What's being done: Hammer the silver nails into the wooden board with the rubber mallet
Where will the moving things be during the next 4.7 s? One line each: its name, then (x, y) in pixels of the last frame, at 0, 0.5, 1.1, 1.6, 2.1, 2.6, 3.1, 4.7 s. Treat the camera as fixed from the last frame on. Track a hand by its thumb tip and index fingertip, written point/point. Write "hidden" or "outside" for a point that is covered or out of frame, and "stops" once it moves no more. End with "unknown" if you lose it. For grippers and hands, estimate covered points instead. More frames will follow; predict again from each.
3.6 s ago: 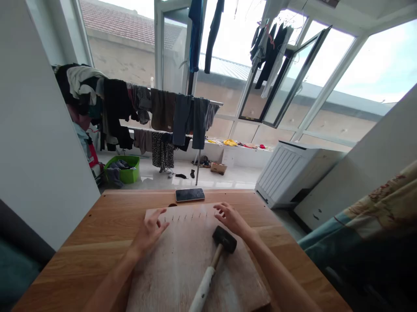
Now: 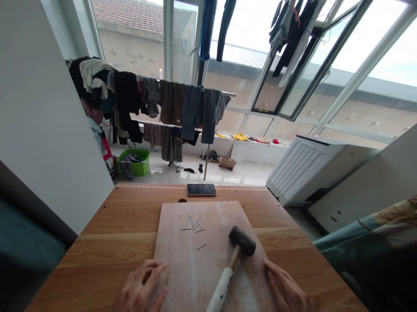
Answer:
rubber mallet: (233, 259) (233, 259) (250, 262) (269, 270) (273, 261) (275, 261) (280, 257) (264, 230)
silver nail: hidden hidden hidden hidden hidden hidden (240, 234) (244, 211)
right hand: (269, 276)/(262, 263) (287, 276)/(278, 259) (244, 259)/(241, 250) (261, 262)/(259, 255) (267, 257)/(272, 247) (266, 256)/(265, 248) (272, 252)/(269, 252) (259, 231)/(259, 218)

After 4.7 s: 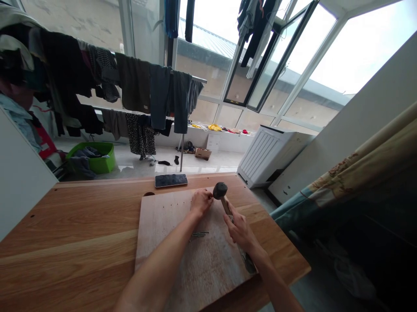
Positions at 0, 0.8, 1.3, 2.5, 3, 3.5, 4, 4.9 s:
rubber mallet: (229, 212) (234, 221) (234, 220) (232, 227) (233, 227) (234, 226) (217, 214) (226, 229)
silver nail: hidden (211, 221) (205, 196) stops
silver nail: hidden hidden hidden hidden (207, 227) (196, 198) stops
left hand: (211, 198)/(214, 198) (206, 223)/(208, 222) (205, 199)/(209, 196) (196, 250)/(199, 238) (201, 230)/(206, 234) (198, 200)/(199, 201) (198, 200)/(199, 202) (208, 251)/(207, 254)
right hand: (225, 213)/(226, 201) (230, 219)/(231, 209) (229, 219)/(230, 210) (230, 231)/(230, 216) (231, 229)/(232, 215) (230, 229)/(231, 215) (213, 215)/(214, 202) (223, 232)/(224, 219)

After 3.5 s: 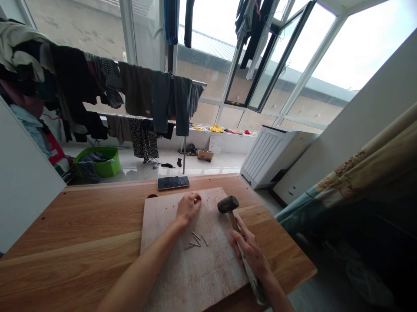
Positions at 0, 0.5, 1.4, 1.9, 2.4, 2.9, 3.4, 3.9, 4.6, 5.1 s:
rubber mallet: (237, 227) (219, 215) (228, 231) (229, 230) (228, 230) (228, 229) (209, 217) (216, 231) stops
silver nail: hidden hidden hidden (215, 245) (195, 200) stops
left hand: (200, 202)/(202, 202) (200, 202)/(201, 204) (211, 253)/(210, 256) (207, 242)/(207, 246) (195, 201)/(200, 200) (193, 203)/(197, 200) (192, 204)/(197, 195) unknown
right hand: (233, 230)/(234, 217) (215, 217)/(216, 204) (225, 234)/(227, 221) (226, 234)/(227, 221) (226, 233)/(226, 221) (224, 232)/(225, 218) (206, 219)/(206, 205) (214, 235)/(213, 220) (217, 234)/(216, 220) (217, 234)/(216, 220)

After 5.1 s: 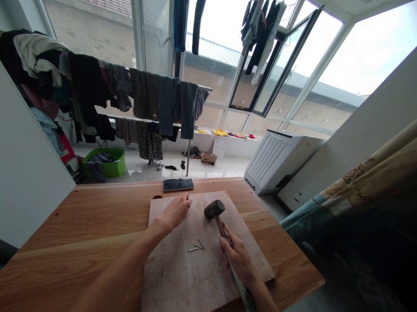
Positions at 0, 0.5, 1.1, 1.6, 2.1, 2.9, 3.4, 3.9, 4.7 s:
rubber mallet: (223, 233) (220, 232) (206, 220) (219, 230) (221, 231) (220, 231) (203, 222) (209, 228) (212, 234)
silver nail: (188, 198) (189, 204) stops
silver nail: hidden hidden hidden hidden (192, 224) (184, 206) stops
silver nail: hidden hidden hidden hidden (199, 248) (199, 248) (199, 248) (199, 248) (182, 211)
left hand: (185, 205)/(189, 209) (190, 205)/(192, 205) (189, 207)/(194, 202) (193, 235)/(197, 230) (188, 232)/(189, 232) (184, 207)/(186, 209) (184, 208)/(186, 209) (186, 209)/(185, 208) (178, 217)/(183, 218)
right hand: (221, 236)/(220, 223) (218, 236)/(218, 221) (201, 223)/(203, 209) (216, 234)/(217, 220) (218, 234)/(219, 221) (217, 235)/(219, 221) (199, 225)/(199, 209) (205, 233)/(206, 218) (208, 240)/(207, 232)

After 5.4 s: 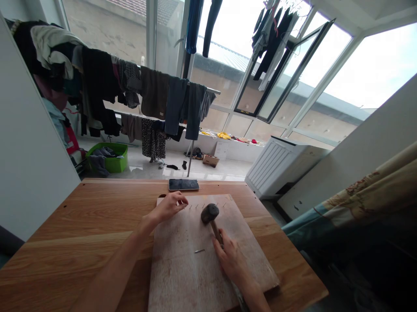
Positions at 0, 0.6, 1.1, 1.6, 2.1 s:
rubber mallet: (218, 236) (218, 236) (202, 220) (212, 229) (222, 239)
left hand: (187, 204)/(188, 206) (183, 208)/(188, 206) (183, 208)/(187, 204) (185, 210)/(183, 207) (201, 253)/(207, 254)

